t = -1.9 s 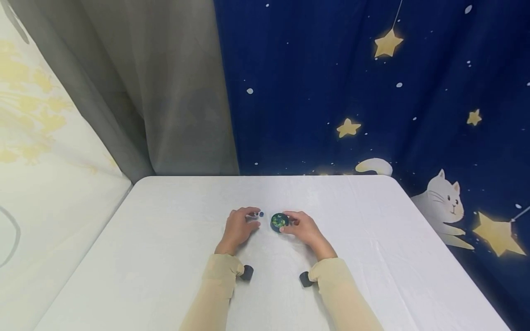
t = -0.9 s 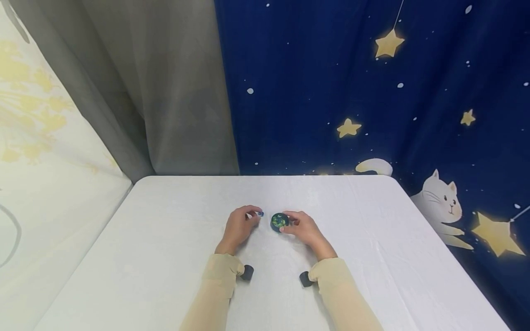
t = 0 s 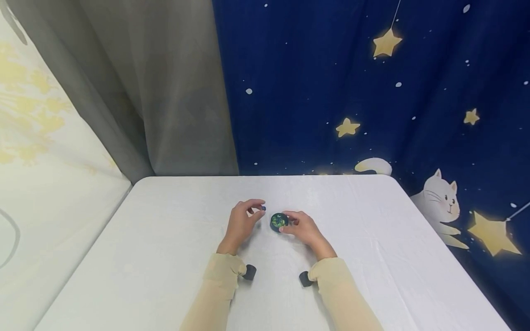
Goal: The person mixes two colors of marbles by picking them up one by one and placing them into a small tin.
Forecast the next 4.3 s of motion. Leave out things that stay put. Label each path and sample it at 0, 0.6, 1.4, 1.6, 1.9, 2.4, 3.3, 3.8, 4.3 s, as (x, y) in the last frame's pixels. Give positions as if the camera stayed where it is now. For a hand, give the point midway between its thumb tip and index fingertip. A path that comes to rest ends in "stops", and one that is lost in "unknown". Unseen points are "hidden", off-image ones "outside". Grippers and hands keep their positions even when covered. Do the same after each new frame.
blue glass marble: (263, 209) (266, 207) (270, 205) (271, 206) (272, 207) (275, 213) (280, 223) stops
left hand: (259, 207) (261, 207) (266, 205) (267, 206) (268, 207) (266, 210) (261, 218) (262, 221) (262, 223)

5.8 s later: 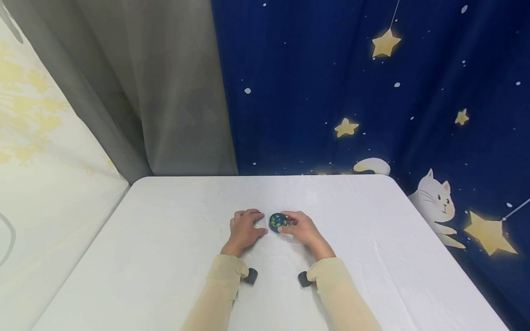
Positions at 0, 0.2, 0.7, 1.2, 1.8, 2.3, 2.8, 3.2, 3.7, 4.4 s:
dark blue glass marble: hidden hidden hidden hidden (256, 208) (257, 207) (259, 204) (261, 202) (265, 200) (269, 200)
left hand: (260, 222) (260, 221) (260, 221) (258, 218) (255, 210) (253, 207) (255, 204) (258, 203) (261, 200) (265, 201)

